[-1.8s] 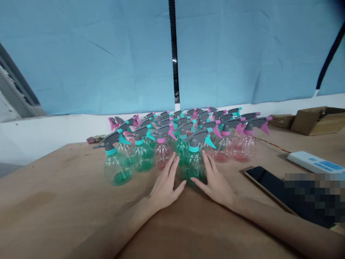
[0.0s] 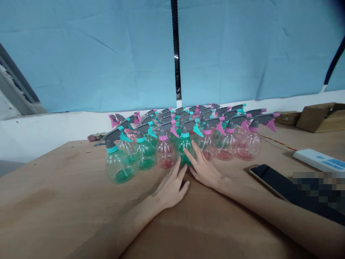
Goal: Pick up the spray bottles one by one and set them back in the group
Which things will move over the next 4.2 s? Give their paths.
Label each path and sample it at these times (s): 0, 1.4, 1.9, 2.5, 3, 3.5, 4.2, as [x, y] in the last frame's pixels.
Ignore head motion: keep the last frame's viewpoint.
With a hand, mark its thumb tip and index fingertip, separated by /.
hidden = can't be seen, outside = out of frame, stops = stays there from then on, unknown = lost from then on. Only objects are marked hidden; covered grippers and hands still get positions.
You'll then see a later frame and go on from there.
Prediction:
pink spray bottle: hidden hidden hidden [212, 114] [207, 112] [205, 113] [197, 143]
left hand: [188, 182]/[187, 166] [184, 192]/[189, 178] [184, 192]/[189, 178] [182, 189]/[188, 180] [182, 190]/[188, 180] [182, 190]/[188, 180] [172, 183]/[176, 163]
right hand: [193, 165]/[185, 148] [199, 193]/[189, 179] [199, 193]/[189, 179] [215, 119]/[202, 117] [207, 110]/[206, 110] [209, 100]/[207, 101] [216, 100]/[207, 101]

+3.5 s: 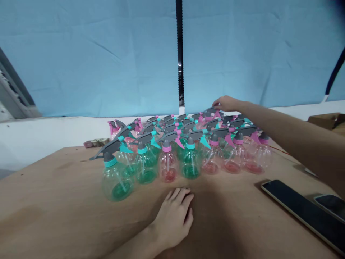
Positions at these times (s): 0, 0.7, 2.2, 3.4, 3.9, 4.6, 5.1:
pink spray bottle: [211, 121] [216, 165] [195, 188] [199, 192] [201, 192] [203, 192] [222, 194]
left hand: [190, 210]/[196, 198] [179, 201]/[182, 178] unknown
right hand: [215, 107]/[212, 108] [239, 114]/[226, 113] [209, 221]/[200, 186] [211, 220]/[198, 193] [211, 219]/[199, 193] [211, 224]/[199, 191] [218, 216]/[224, 167]

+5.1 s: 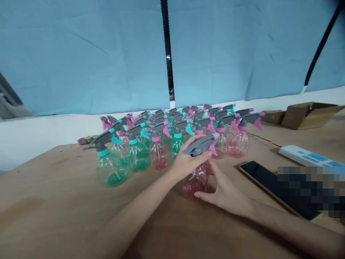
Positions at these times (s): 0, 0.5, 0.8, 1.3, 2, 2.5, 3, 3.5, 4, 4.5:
pink spray bottle: [196, 171] [206, 152] [203, 148] [200, 144] stops
left hand: [210, 155]/[205, 139] [178, 191]/[186, 188] [179, 191]/[187, 187] [180, 192]/[187, 188] [180, 193]/[187, 183] [182, 196]/[188, 179] [183, 196]/[188, 179] [182, 196]/[187, 180] [182, 196]/[187, 180] [179, 192]/[187, 184]
right hand: [196, 191]/[203, 152] [203, 164]/[210, 143] [201, 159]/[208, 141] [197, 154]/[205, 137] [197, 181]/[193, 164] [193, 194]/[185, 178] [193, 194]/[185, 178] [193, 194]/[186, 178] [193, 194]/[186, 178] [195, 193]/[187, 186]

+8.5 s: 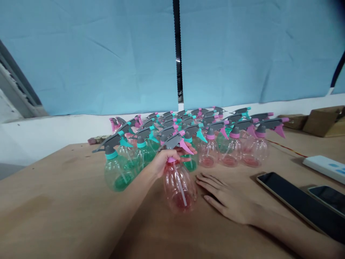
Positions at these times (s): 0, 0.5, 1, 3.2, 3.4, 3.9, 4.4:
pink spray bottle: [178, 177] [181, 180] [181, 178] [196, 186] [203, 183] [246, 169] [241, 154]
left hand: [180, 159]/[191, 146] [184, 162]/[194, 152] [184, 159]/[192, 148] [202, 170]/[206, 159] [210, 168]/[207, 159] [198, 207]/[197, 179] [197, 207]/[197, 180]

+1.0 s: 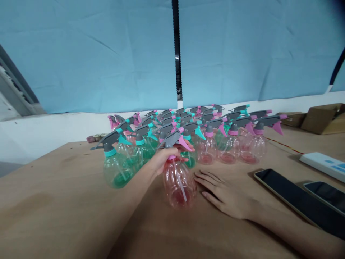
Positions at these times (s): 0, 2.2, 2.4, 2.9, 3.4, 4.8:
pink spray bottle: [178, 174] [193, 181] [200, 179] [243, 165] [238, 151] [229, 143]
left hand: [182, 155]/[190, 145] [199, 166]/[203, 156] [207, 164]/[204, 155] [196, 203]/[195, 175] [194, 202]/[195, 177] [197, 205]/[200, 189]

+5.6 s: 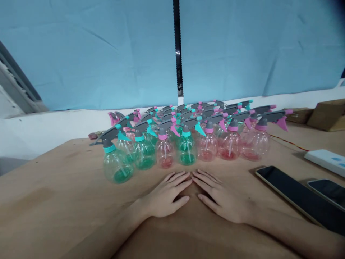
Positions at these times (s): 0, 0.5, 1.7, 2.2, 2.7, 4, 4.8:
green spray bottle: [115, 158] [115, 158] [116, 158] [112, 168] [174, 174] [182, 174] [181, 173]
right hand: [200, 197]/[191, 178] [200, 196]/[192, 178] [200, 197]/[191, 180] [200, 197]/[191, 181] [200, 197]/[191, 180] [198, 207]/[193, 177] [202, 197]/[192, 187]

